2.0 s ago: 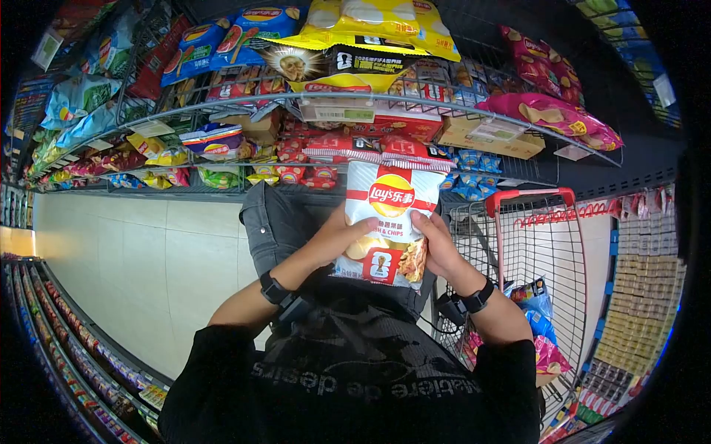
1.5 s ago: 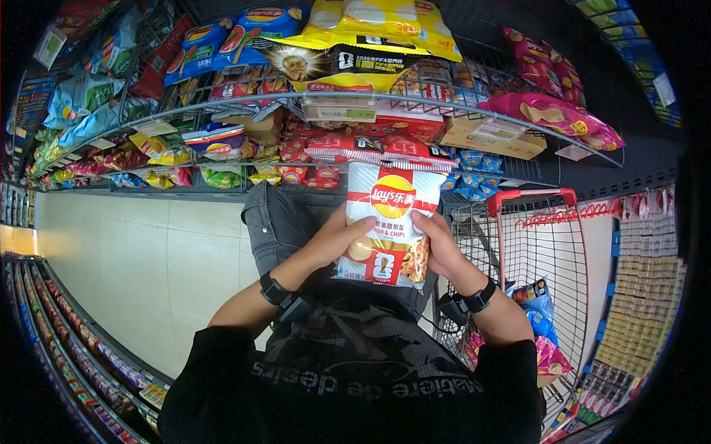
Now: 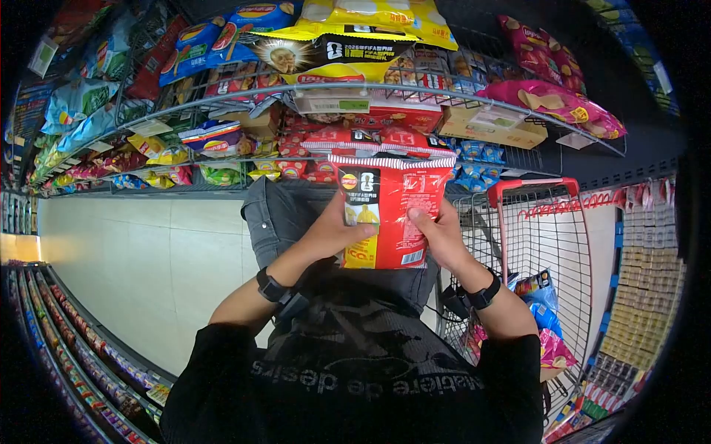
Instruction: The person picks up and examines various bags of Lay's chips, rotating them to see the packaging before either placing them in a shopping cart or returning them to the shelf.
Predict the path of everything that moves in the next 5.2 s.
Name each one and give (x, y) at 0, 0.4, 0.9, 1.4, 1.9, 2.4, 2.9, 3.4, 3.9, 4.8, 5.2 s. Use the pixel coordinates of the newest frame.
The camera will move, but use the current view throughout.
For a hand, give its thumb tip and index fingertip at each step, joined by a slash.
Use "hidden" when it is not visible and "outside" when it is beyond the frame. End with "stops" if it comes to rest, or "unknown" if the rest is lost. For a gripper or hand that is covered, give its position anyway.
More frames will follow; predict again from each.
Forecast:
red and white Lay's chip bag: (389, 211) (384, 215) (379, 210) (368, 273) (458, 179) (484, 151) (459, 145) (470, 149) stops
light blue striped Lay's chip bag: hidden hidden hidden hidden hidden hidden hidden hidden hidden (547, 297) (561, 243)
left hand: (373, 222)/(367, 189) (369, 194)/(371, 186) (357, 186)/(363, 179) (381, 234)/(397, 231) (389, 163)/(393, 144) (384, 150)/(385, 142) (381, 147)/(380, 145) (385, 154)/(390, 147) (388, 206)/(394, 202) (365, 227)/(371, 223) (365, 226)/(371, 222)
right hand: (413, 209)/(409, 196) (406, 210)/(397, 203) (414, 208)/(399, 195) (412, 262)/(399, 209) (502, 207)/(502, 174) (512, 169)/(511, 141) (481, 151)/(480, 150) (533, 202)/(530, 191) (558, 281)/(559, 280) (519, 288)/(517, 284) (584, 266)/(585, 264)

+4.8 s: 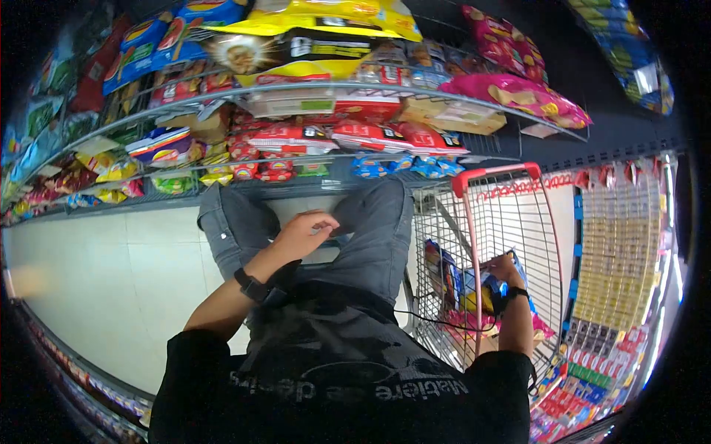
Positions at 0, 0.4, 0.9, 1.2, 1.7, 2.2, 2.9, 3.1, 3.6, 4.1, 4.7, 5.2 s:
light blue striped Lay's chip bag: (515, 275) (527, 227) (385, 241) (342, 225) (377, 220) (398, 222) (410, 209) (419, 199) (395, 214) (399, 217) (404, 226) (401, 216)
left hand: (331, 229)/(336, 225) (331, 229)/(336, 224) (331, 247)/(338, 189) (333, 232)/(322, 181) (361, 217)/(347, 188) (377, 219)/(365, 191) (370, 214)/(360, 180) (381, 238)/(382, 201) (366, 219)/(358, 188) (373, 221)/(363, 194) (370, 241)/(366, 217) (378, 210)/(366, 188)
right hand: (487, 269)/(485, 266) (553, 247)/(553, 246) (459, 210)/(463, 216) (399, 182)/(395, 186) (389, 215)/(379, 205) (405, 220)/(394, 210) (407, 212)/(402, 203) (408, 216)/(409, 198) (414, 228)/(417, 196) (398, 234)/(391, 216) (397, 249)/(399, 214) (407, 221)/(391, 211)

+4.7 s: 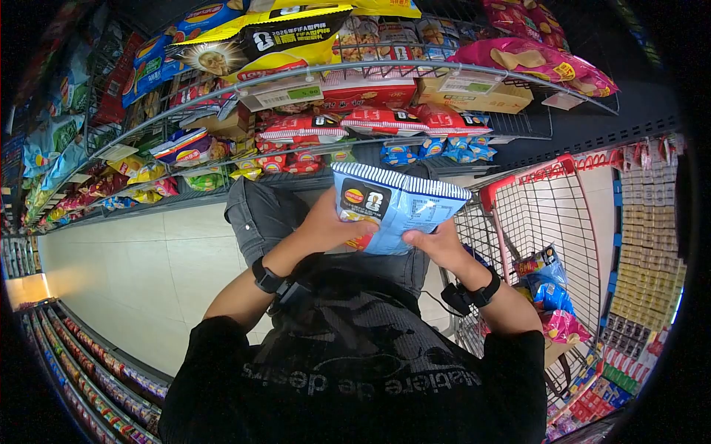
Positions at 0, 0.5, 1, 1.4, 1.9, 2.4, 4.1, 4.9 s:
light blue striped Lay's chip bag: (394, 209) (395, 198) (396, 198) (421, 178) (415, 188) (514, 162) (548, 120) (548, 120)
left hand: (375, 227)/(371, 202) (381, 194)/(374, 173) (383, 198)/(376, 180) (380, 208)/(372, 164) (395, 215)/(389, 170) (444, 248)/(468, 206) outside outside
right hand: (403, 236)/(408, 198) (416, 205)/(402, 196) (422, 196)/(404, 193) (414, 209)/(428, 178) (425, 241)/(443, 188) (548, 185)/(554, 154) (619, 295)/(624, 301) (600, 324)/(600, 324)

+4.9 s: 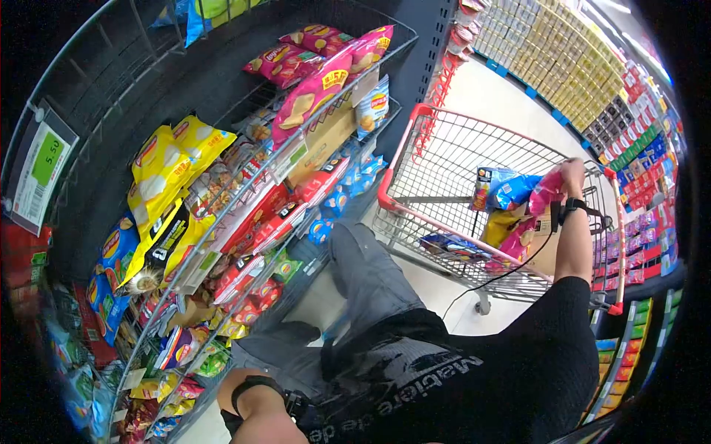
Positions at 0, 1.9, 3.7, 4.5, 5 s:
pink Lay's chip bag: (549, 191) (344, 280) (338, 282) (331, 294) (329, 282)
left hand: outside (394, 410)/(402, 391) (404, 400)/(435, 363) (406, 433)/(438, 408) (291, 343)/(288, 327)
right hand: (565, 160)/(566, 160) (331, 251)/(330, 253) (329, 257)/(327, 259) stops

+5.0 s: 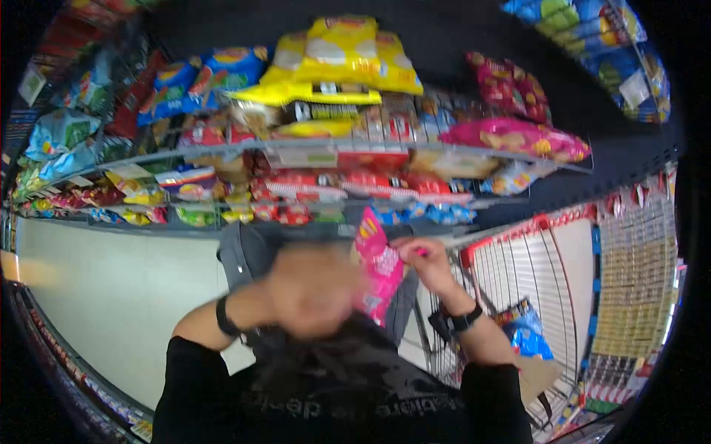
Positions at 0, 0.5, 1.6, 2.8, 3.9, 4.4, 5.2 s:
pink Lay's chip bag: (377, 269) (361, 281) (373, 253) (366, 239) (520, 89) (461, 55) (466, 68)
left hand: (345, 306)/(355, 291) (355, 271)/(359, 244) (367, 238)/(368, 226) (361, 257)/(348, 217) (494, 51)/(491, 62) (457, 42)/(444, 40) (455, 54)/(452, 57)
right hand: (403, 255)/(399, 255) (406, 258)/(403, 254) (394, 252)/(384, 245) (391, 298)/(397, 259) (477, 254)/(473, 251) (460, 259)/(456, 259) (460, 256)/(457, 255)

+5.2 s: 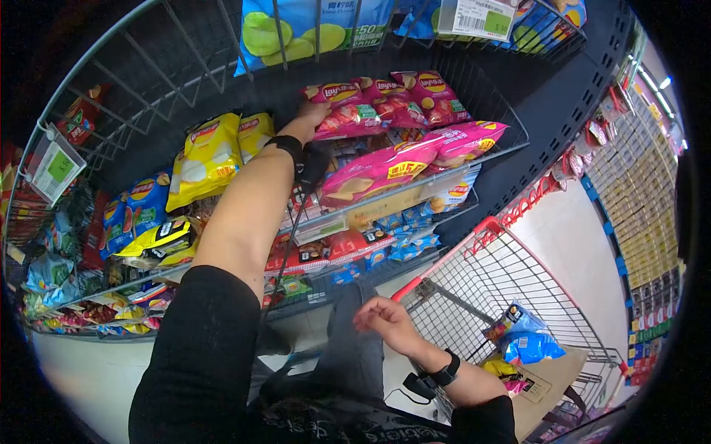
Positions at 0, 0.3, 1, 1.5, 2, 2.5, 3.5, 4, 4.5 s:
pink Lay's chip bag: (342, 109) (330, 121) (326, 122) stops
bright blue Lay's chip bag: (531, 347) (531, 347) (531, 347) (528, 350) (519, 327) (297, 334) (290, 342) stops
left hand: (327, 101)/(328, 103) (318, 107)/(316, 109) (405, 178)/(422, 150) unknown
right hand: (365, 317)/(361, 317) (362, 316)/(358, 315) (566, 309)/(565, 304) (556, 348)/(553, 353) (559, 305)/(559, 308) (311, 357)/(307, 354) (291, 343)/(291, 339) (294, 337)/(295, 333) (291, 343)/(292, 338)

